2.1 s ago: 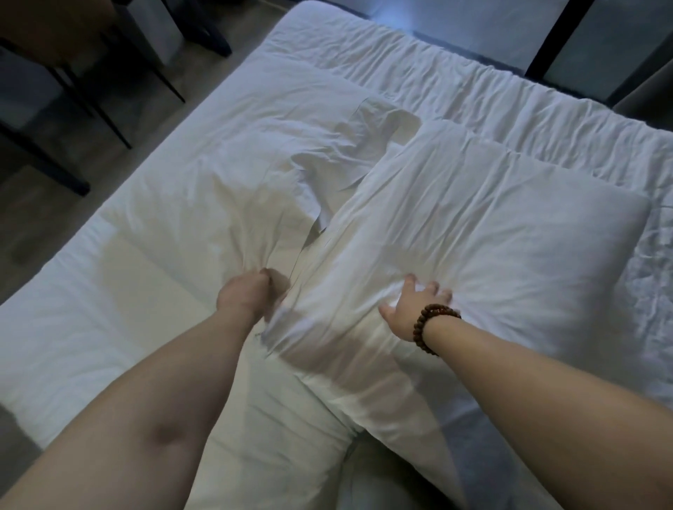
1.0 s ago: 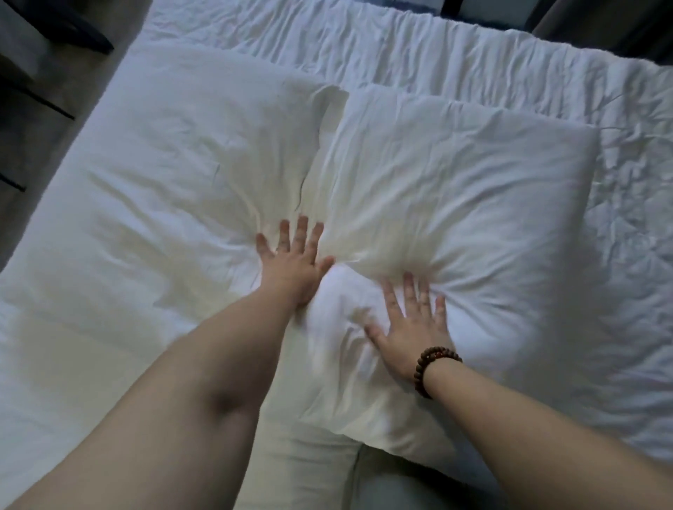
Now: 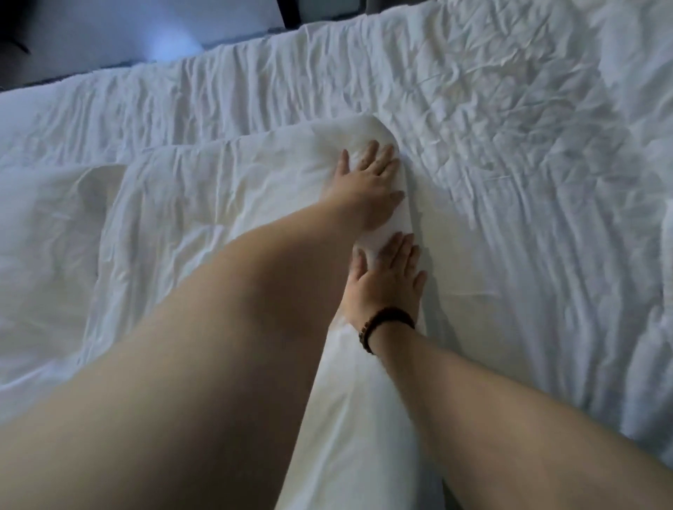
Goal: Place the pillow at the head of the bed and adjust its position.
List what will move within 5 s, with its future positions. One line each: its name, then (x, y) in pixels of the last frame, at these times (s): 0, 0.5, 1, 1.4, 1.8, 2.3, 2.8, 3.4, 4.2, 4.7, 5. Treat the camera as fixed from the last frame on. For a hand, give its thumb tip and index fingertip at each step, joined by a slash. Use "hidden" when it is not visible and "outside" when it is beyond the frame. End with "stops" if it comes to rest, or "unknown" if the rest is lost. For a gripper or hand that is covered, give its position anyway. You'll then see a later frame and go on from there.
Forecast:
folded white duvet: (231, 231) (237, 194) (237, 194) (237, 194) (237, 194) (208, 299) (212, 308) (218, 297) (226, 292) (237, 284) (366, 227)
left hand: (397, 191)/(392, 158) (408, 160)/(393, 134) (397, 207)/(386, 169) (405, 217)/(386, 180) (434, 312)/(404, 257) (396, 400)/(391, 386) (443, 371)/(380, 337) (446, 450)/(388, 404) (394, 389)/(368, 339) (470, 415)/(425, 325) outside
right hand: (360, 257)/(400, 241) (373, 253)/(403, 242) (357, 276)/(396, 255) (373, 434)/(410, 394) (395, 473)/(435, 417) (401, 445)/(402, 427) (420, 483)/(417, 474) (396, 272)/(388, 273) (381, 249)/(396, 252) (417, 187)/(423, 204) outside/(632, 73)

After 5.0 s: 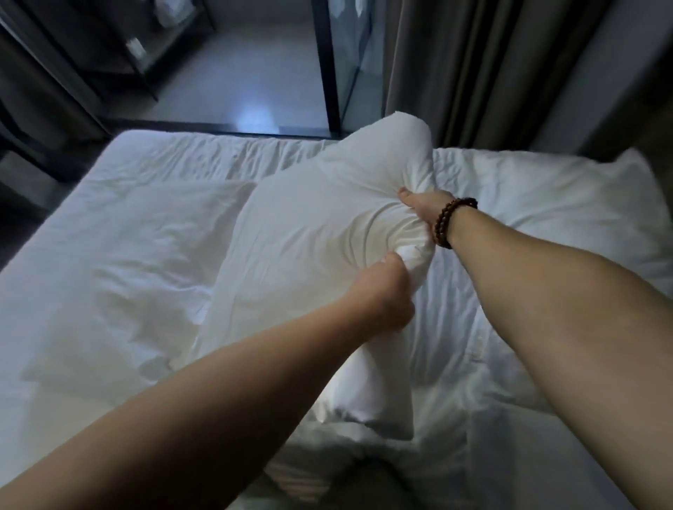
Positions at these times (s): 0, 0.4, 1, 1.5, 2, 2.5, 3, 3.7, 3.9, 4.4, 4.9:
folded white duvet: (310, 258) (438, 242) (332, 264) (242, 280) (284, 293) stops
left hand: (402, 294)/(393, 270) (582, 272)/(561, 244) (253, 284)/(269, 242) (86, 304)/(106, 278) (146, 298)/(144, 287) (183, 261)/(185, 236) (226, 211)/(206, 200) (258, 221)/(234, 208) (258, 221)/(234, 208) (241, 226)/(222, 209) (214, 280)/(183, 270)
right hand: (393, 189)/(412, 209) (550, 133)/(575, 148) (310, 130)/(314, 132) (106, 172)/(127, 174) (159, 252)/(172, 245) (250, 261)/(273, 244) (293, 229)/(330, 225) (311, 228)/(345, 223) (312, 228)/(346, 223) (308, 229)/(346, 227) (298, 285)/(338, 291)

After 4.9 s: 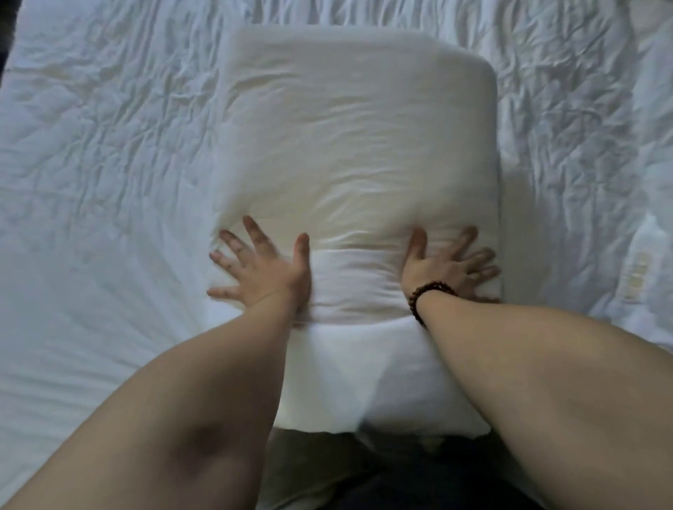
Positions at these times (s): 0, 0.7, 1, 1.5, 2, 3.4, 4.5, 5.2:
folded white duvet: (357, 231) (357, 231) (357, 231) (357, 231) (357, 231) (357, 231) (357, 231) (366, 247)
left hand: (301, 235)/(246, 221) (265, 285)/(212, 283) (261, 309)/(221, 313) (255, 262)/(204, 267) (284, 186)/(243, 181) (293, 107)/(252, 94) (258, 318)/(216, 315) (245, 224)/(253, 244)
right hand: (422, 233)/(472, 235) (440, 284)/(488, 294) (439, 303)/(480, 312) (445, 254)/(489, 267) (431, 189)/(475, 195) (450, 110)/(485, 121) (461, 314)/(494, 317) (480, 235)/(486, 255)

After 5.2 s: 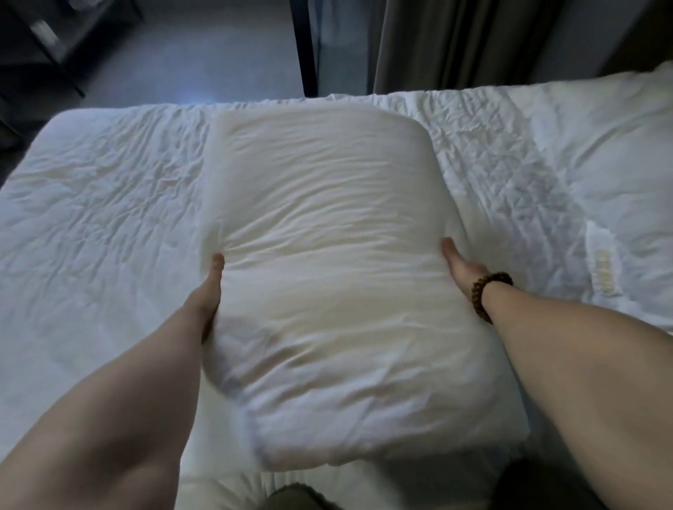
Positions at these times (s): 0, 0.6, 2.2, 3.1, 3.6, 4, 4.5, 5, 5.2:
folded white duvet: (347, 284) (458, 239) (524, 253) stops
white pillow: hidden hidden outside outside (663, 15) (226, 155) (329, 138) stops
left hand: (223, 252)/(231, 285) (327, 186)/(320, 218) outside outside outside outside (218, 123)/(195, 120) (589, 181)/(562, 178) outside/(653, 196)
right hand: (447, 230)/(462, 265) (620, 138)/(621, 173) outside unknown

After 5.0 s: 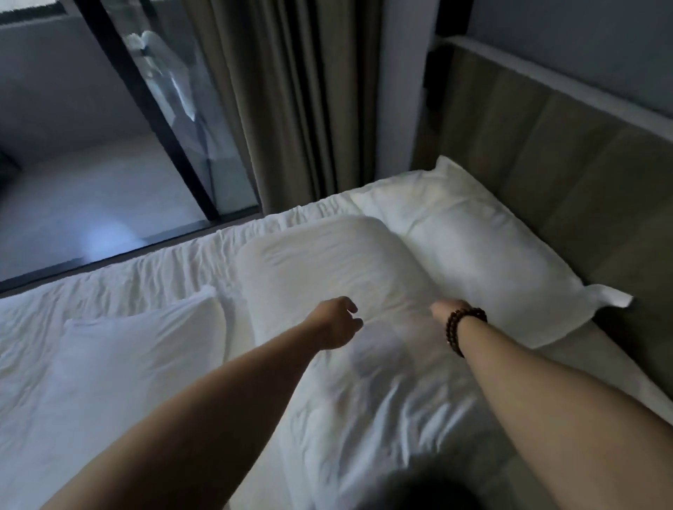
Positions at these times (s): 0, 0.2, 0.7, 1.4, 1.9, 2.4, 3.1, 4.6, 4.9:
white pillow: (484, 252) (484, 252) (493, 248) (524, 224) (481, 274) (415, 277) (148, 395) (129, 372) (129, 372)
left hand: (360, 321)/(353, 314) (417, 313)/(409, 305) (420, 320)/(414, 317) (462, 187)/(461, 230) (494, 226)/(470, 238) (425, 191)/(410, 179) outside (280, 319)/(265, 354) (276, 328)/(264, 357)
right hand: (430, 309)/(439, 314) (506, 326)/(506, 333) (514, 300)/(496, 316) (547, 210)/(524, 207) (565, 264)/(544, 318) (490, 263)/(478, 278) (188, 299)/(208, 307) (425, 281)/(440, 294) (417, 271)/(433, 291)

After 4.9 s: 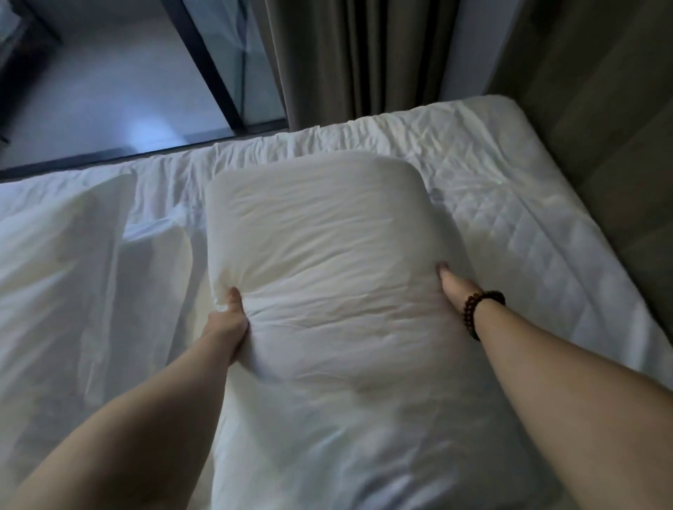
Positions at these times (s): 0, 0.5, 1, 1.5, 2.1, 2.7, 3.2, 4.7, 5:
folded white duvet: (352, 326) (345, 330) (337, 365) (614, 373) (672, 363) (650, 360) (296, 354) stops
white pillow: (53, 305) (53, 305) (53, 305) hidden hidden hidden hidden (49, 404) (97, 370)
left hand: (230, 290)/(220, 318) (236, 296)/(215, 328) (230, 293)/(227, 312) (375, 238)/(367, 272) (554, 302)/(526, 238) (511, 302)/(504, 258) (511, 301)/(502, 296) outside outside
right hand: (437, 255)/(457, 282) (429, 270)/(470, 287) (441, 271)/(457, 300) outside outside (662, 374)/outside (632, 340)/(665, 324) outside/(66, 360) (26, 327)/(102, 313)

